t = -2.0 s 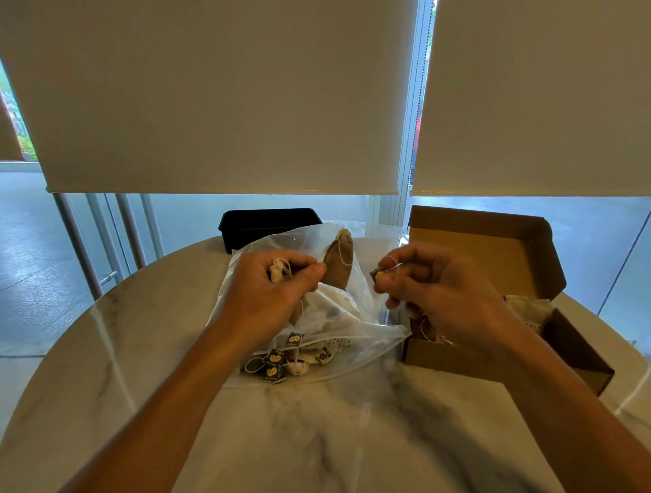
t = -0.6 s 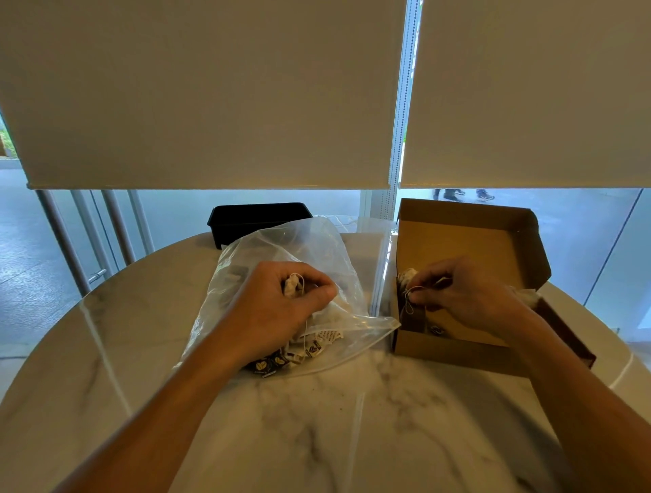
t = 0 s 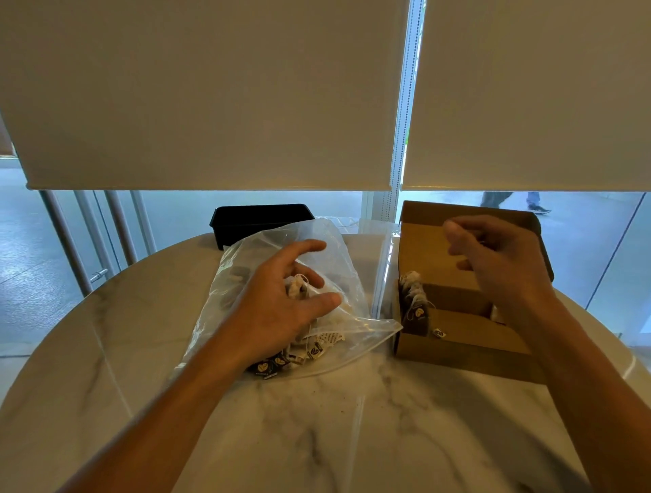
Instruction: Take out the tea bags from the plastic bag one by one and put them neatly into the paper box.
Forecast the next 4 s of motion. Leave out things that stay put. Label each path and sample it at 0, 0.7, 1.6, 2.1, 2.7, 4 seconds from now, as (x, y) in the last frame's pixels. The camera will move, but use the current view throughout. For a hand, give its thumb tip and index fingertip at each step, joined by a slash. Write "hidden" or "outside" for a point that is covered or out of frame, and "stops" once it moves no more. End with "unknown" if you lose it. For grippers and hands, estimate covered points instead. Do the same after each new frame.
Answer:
brown tea bag with string and tag: (296, 288) (361, 287) (309, 240) (333, 269) (391, 283) (438, 292)
brown tea bag with string and tag: hidden (287, 282) (258, 255) (282, 274) (299, 290) (287, 282)
left hand: (342, 291)/(329, 239) (345, 290)/(333, 239) (300, 233)/(309, 230) (322, 262)/(329, 266) (344, 281)/(351, 276) (329, 275)/(334, 272)
right hand: (449, 222)/(448, 215) (368, 261)/(360, 264) (347, 327)/(343, 336) (369, 278)/(361, 274) (396, 258)/(385, 240) (429, 276)/(425, 272)

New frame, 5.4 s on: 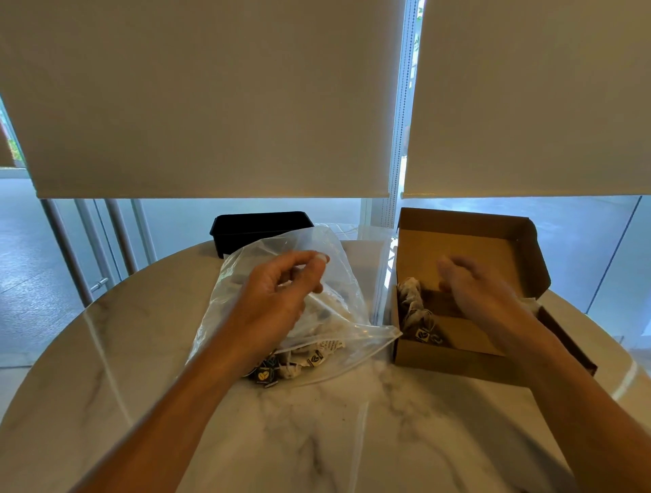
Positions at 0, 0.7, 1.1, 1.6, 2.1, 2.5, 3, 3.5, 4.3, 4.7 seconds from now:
brown tea bag with string and tag: hidden (334, 310) (344, 302) (334, 272) (320, 262) (324, 275) (360, 300) (374, 301) (444, 302) (432, 300)
left hand: (322, 257)/(335, 255) (346, 278)/(346, 256) (344, 314)/(355, 301) (333, 293)/(337, 276) (319, 285)/(323, 266) (323, 296)/(323, 276) (354, 318)/(358, 305) (359, 319)/(363, 305) (345, 323)/(352, 315) (344, 325)/(351, 315)
right hand: (437, 255)/(437, 255) (344, 290)/(337, 283) (358, 281)/(351, 258) (342, 330)/(336, 340) (403, 287)/(394, 284) (416, 256)/(408, 250) (367, 287)/(361, 285) (381, 281)/(375, 274) (442, 286)/(428, 282) (432, 283)/(417, 280)

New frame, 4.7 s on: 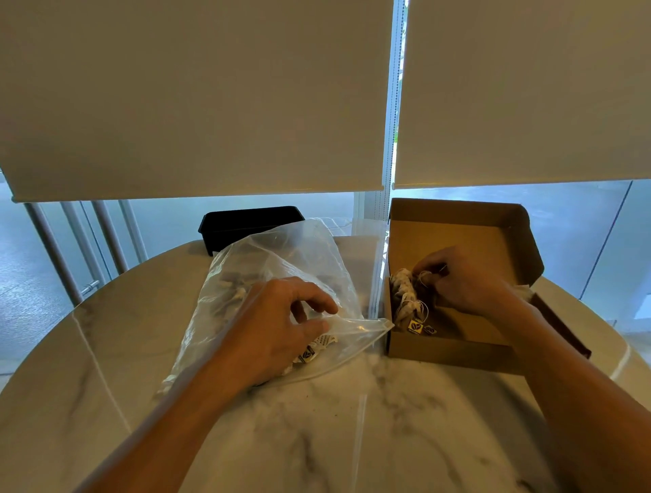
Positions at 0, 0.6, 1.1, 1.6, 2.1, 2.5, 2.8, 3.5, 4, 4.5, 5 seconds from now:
clear plastic zip bag: (283, 290) (294, 296) (274, 305) (269, 292) (268, 290) (274, 289) (275, 287) (290, 306) stops
brown tea bag with string and tag: hidden hidden hidden hidden hidden hidden (300, 339) (343, 231) (334, 261) (354, 247) (339, 254)
flat white sachet: hidden hidden hidden hidden hidden hidden hidden (321, 231) (313, 265) (285, 270) (284, 286)
brown tea bag with string and tag: hidden hidden hidden hidden hidden hidden hidden (296, 245) (294, 285) (264, 293) (271, 308)
left hand: (334, 320)/(341, 309) (312, 349)/(309, 331) (231, 372)/(256, 363) (243, 376)/(240, 290) (306, 342)/(308, 319) (308, 323)/(306, 314) (295, 313)/(298, 310) (315, 204)/(325, 203) (312, 241)/(316, 251) (280, 249)/(289, 254) (295, 264)/(302, 277)
right hand: (425, 273)/(410, 271) (446, 275)/(438, 256) (341, 321)/(336, 323) (319, 344)/(293, 275) (305, 357)/(290, 269) (312, 353)/(297, 268) (319, 350)/(306, 270) (329, 317)/(329, 269) (350, 270)/(343, 257) (370, 261)/(364, 263) (355, 271)/(351, 268)

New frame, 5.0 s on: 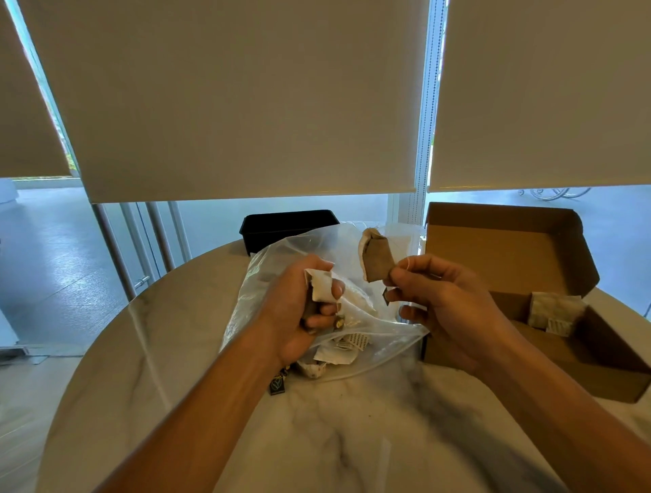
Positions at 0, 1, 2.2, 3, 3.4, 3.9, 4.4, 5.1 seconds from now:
brown tea bag with string and tag: (376, 257) (351, 274) (484, 291) (468, 300) (468, 301) hidden hidden hidden
flat white sachet: (321, 287) (313, 288) (325, 303) (318, 293) (322, 292) (360, 282) (388, 276) (413, 293)
brown tea bag with string and tag: (309, 307) hidden (308, 311) (301, 302) (306, 302) (309, 295) (317, 294) (329, 293)
left hand: (333, 266)/(339, 278) (346, 269)/(350, 279) (343, 253)/(353, 265) (325, 240)/(343, 265) (322, 240)/(342, 268) (320, 249)/(347, 266) (366, 275)/(369, 283) (374, 289)/(376, 288)
right hand: (391, 274)/(387, 271) (406, 281)/(398, 267) (487, 274)/(483, 263) (466, 290)/(456, 280) (491, 299)/(478, 273) (412, 297)/(399, 259) (386, 269)/(378, 277) (420, 264)/(416, 271)

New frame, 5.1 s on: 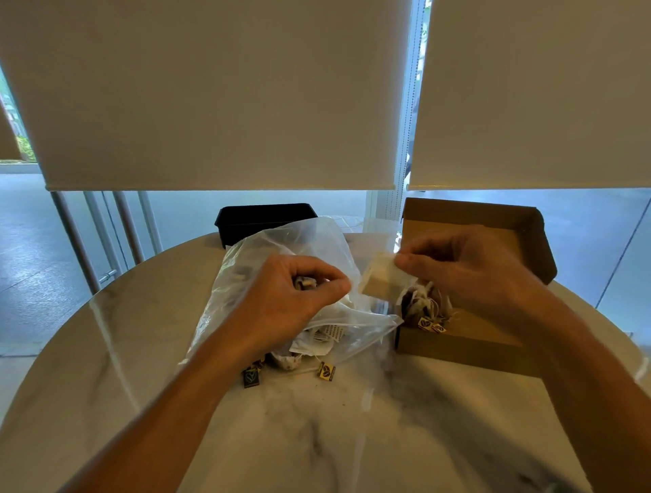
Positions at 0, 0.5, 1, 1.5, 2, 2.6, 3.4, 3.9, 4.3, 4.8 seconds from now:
flat white sachet: (386, 278) (528, 305) stops
brown tea bag with string and tag: (305, 284) (311, 286) (310, 286) (311, 297) (318, 310) (345, 277) (321, 252) (362, 288) (438, 272) (443, 298)
left hand: (350, 280)/(352, 279) (350, 281)/(354, 281) (346, 280)/(351, 280) (330, 262)/(347, 248) (339, 241)/(359, 236) (335, 259)/(344, 261) (315, 255)/(314, 244) (357, 285)/(365, 267) (351, 316)/(350, 290) (337, 306)/(341, 299)
right hand: (394, 256)/(391, 262) (525, 291)/(521, 288) (527, 299)/(521, 289) (510, 247)/(517, 243) (327, 299)/(320, 292) (345, 288)/(340, 287) (394, 272)/(386, 262) (360, 262)/(360, 255) (437, 250)/(435, 237) (440, 286)/(435, 276)

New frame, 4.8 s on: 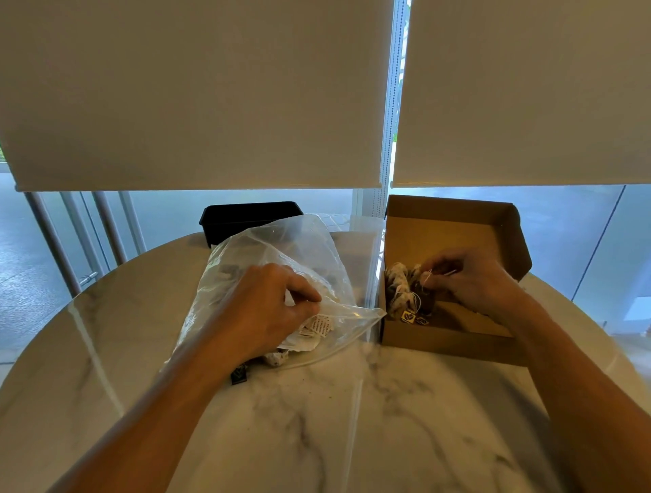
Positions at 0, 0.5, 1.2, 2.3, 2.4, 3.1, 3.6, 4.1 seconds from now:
clear plastic zip bag: (280, 285) (279, 284) (283, 293) (264, 285) (261, 281) (264, 280) (266, 280) (282, 281)
small bunch of tea bags: hidden hidden hidden (253, 316) (252, 315) (255, 330) (256, 336) (268, 294)
left hand: (323, 302)/(327, 295) (322, 301)/(325, 296) (249, 344)/(262, 344) (260, 341)/(275, 308) (257, 332)/(274, 296) (252, 335)/(273, 319) (247, 337)/(277, 314) (265, 288)/(282, 277)
right hand: (422, 280)/(417, 271) (416, 285)/(411, 277) (381, 267)/(380, 265) (299, 337)/(276, 269) (299, 336)/(277, 269) (306, 330)/(283, 267) (304, 334)/(284, 275) (317, 314)/(297, 286)

